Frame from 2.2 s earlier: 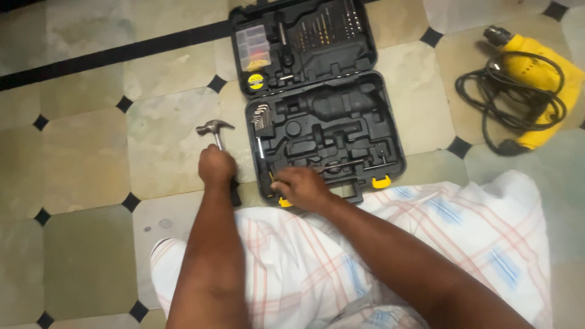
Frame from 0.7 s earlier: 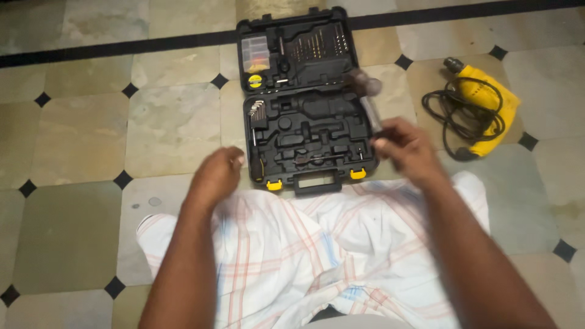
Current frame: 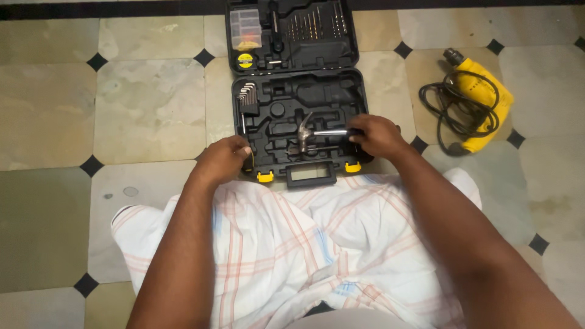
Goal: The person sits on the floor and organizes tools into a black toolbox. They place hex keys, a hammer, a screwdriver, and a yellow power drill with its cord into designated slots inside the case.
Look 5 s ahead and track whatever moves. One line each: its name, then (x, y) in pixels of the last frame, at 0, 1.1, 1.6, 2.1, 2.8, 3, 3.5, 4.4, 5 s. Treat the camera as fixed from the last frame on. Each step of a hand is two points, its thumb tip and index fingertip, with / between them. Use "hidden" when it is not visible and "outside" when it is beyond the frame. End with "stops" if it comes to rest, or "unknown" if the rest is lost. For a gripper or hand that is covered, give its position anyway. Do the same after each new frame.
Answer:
claw hammer with black grip: (344, 133) (304, 138) (300, 136) (306, 138) stops
left hand: (248, 149)/(246, 148) (250, 152)/(248, 149) (262, 156)/(263, 146) (269, 151)/(265, 141) (277, 151)/(275, 141) (277, 152)/(276, 139) (275, 152)/(275, 145) (285, 157)/(285, 143) (299, 199)/(298, 177)
right hand: (352, 139)/(349, 126) (313, 143)/(309, 130) (326, 137)/(323, 127) (341, 138)/(331, 130) (333, 137)/(325, 133) (332, 137)/(325, 135) (331, 136)/(324, 135) (384, 121)/(376, 113) (416, 113)/(421, 98)

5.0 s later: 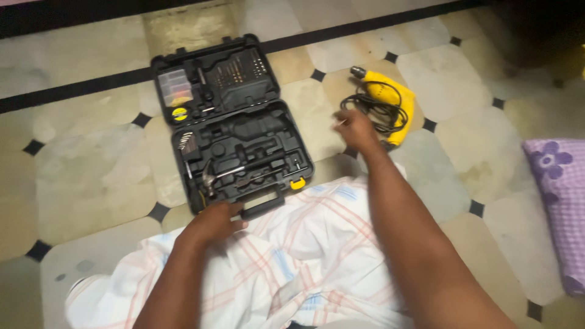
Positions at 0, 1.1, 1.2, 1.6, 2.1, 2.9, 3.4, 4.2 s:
yellow power drill: (391, 93) (397, 94) (397, 96) (397, 100) (401, 103) (343, 93) (292, 115) (268, 146)
black drill power cord: (377, 111) (378, 115) (379, 115) (380, 116) (383, 120) (329, 127) (280, 157) (259, 181)
left hand: (245, 226)/(242, 205) (253, 209)/(251, 189) (254, 209)/(252, 190) (254, 211)/(252, 193) (254, 209)/(253, 191) (256, 197)/(250, 171) (254, 168)/(266, 163) (250, 172)/(247, 159)
right hand: (334, 127)/(335, 113) (396, 119)/(412, 117) (396, 119)/(410, 117) (394, 120)/(405, 119) (399, 128)/(405, 122) (349, 136)/(359, 123) (309, 163)/(318, 140) (288, 175)/(298, 144)

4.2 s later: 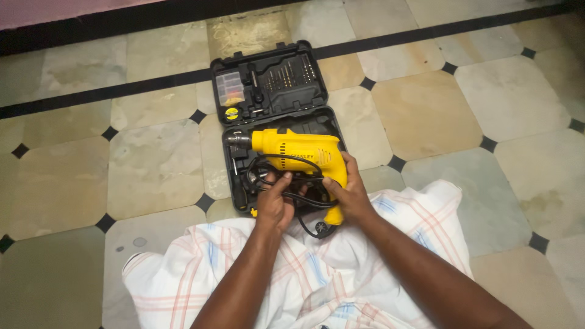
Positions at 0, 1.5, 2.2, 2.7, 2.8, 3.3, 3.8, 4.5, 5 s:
yellow power drill: (306, 153) (309, 118) (299, 120) (300, 122) (300, 123) (298, 123) (295, 124) (301, 125) (301, 125)
left hand: (287, 175)/(285, 163) (282, 185)/(271, 177) (282, 180)/(274, 174) (279, 181)/(275, 175) (279, 182)/(275, 176) (281, 182)/(274, 175) (276, 183)/(269, 179) (278, 178)/(278, 173) (266, 167)/(273, 169)
right hand: (324, 182)/(336, 153) (327, 125)/(326, 124) (315, 124)/(317, 124) (316, 136)/(322, 113) (318, 139)/(323, 113) (321, 139)/(325, 120) (325, 155)/(322, 138) (307, 185)/(302, 153) (307, 159)/(298, 156)

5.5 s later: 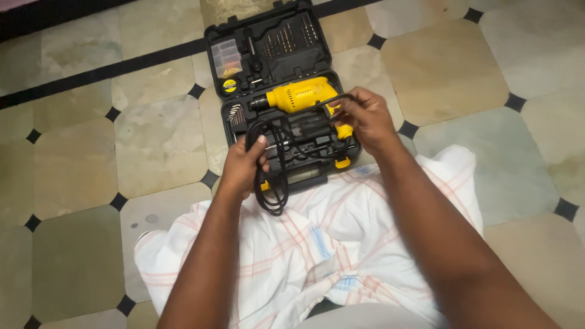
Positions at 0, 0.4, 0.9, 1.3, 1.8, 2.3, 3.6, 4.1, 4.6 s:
black drill power cord: (271, 160) (252, 165) (274, 163) (273, 156) (278, 152) (279, 152) (354, 90) (306, 142) (289, 118)
left hand: (266, 137)/(266, 145) (258, 145)/(256, 147) (271, 145)/(273, 143) (246, 126)/(263, 129) (255, 121)/(260, 123) (246, 121)/(252, 114) (262, 134)/(258, 121) (267, 137)/(269, 126) (288, 133)/(294, 131)
right hand: (343, 100)/(345, 103) (374, 100)/(377, 92) (375, 80)/(375, 78) (344, 152)/(326, 143) unknown

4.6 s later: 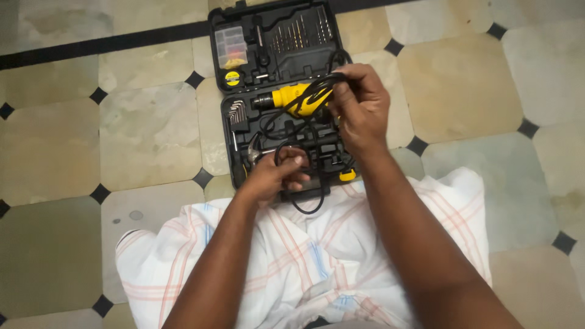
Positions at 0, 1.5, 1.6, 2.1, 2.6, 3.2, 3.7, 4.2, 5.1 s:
black drill power cord: (303, 146) (302, 164) (299, 164) (306, 172) (301, 169) (296, 171) (275, 173) (278, 170) (306, 168)
left hand: (298, 158)/(303, 154) (258, 135)/(286, 141) (269, 137)/(284, 139) (279, 140)/(291, 140) (284, 141)/(292, 140) (293, 144)/(295, 139) (298, 146)/(297, 142) (293, 145)/(295, 141) (298, 169)/(292, 137)
right hand: (339, 81)/(341, 73) (356, 157)/(345, 153) (344, 185)/(334, 183) (374, 128)/(363, 122) (509, 32)/outside outside outside outside (456, 77)/(464, 66)

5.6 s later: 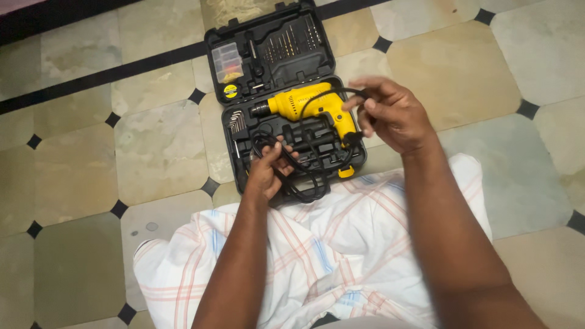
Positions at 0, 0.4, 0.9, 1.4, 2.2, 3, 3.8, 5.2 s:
black drill power cord: (300, 164) (297, 165) (285, 164) (292, 165) (294, 161) (301, 161) (303, 161) (295, 160)
left hand: (276, 144)/(280, 138) (281, 142)/(287, 139) (259, 139)/(285, 140) (279, 150)/(281, 137) (281, 141)/(285, 133) (276, 153)/(278, 133) (282, 158)/(286, 136) (268, 134)/(286, 129)
right hand: (369, 103)/(358, 84) (359, 98)/(353, 87) (313, 184)/(294, 176) (333, 175)/(317, 165) (319, 177)/(310, 169) (357, 162)/(344, 154) (342, 135)/(334, 118) (304, 145)/(301, 130)

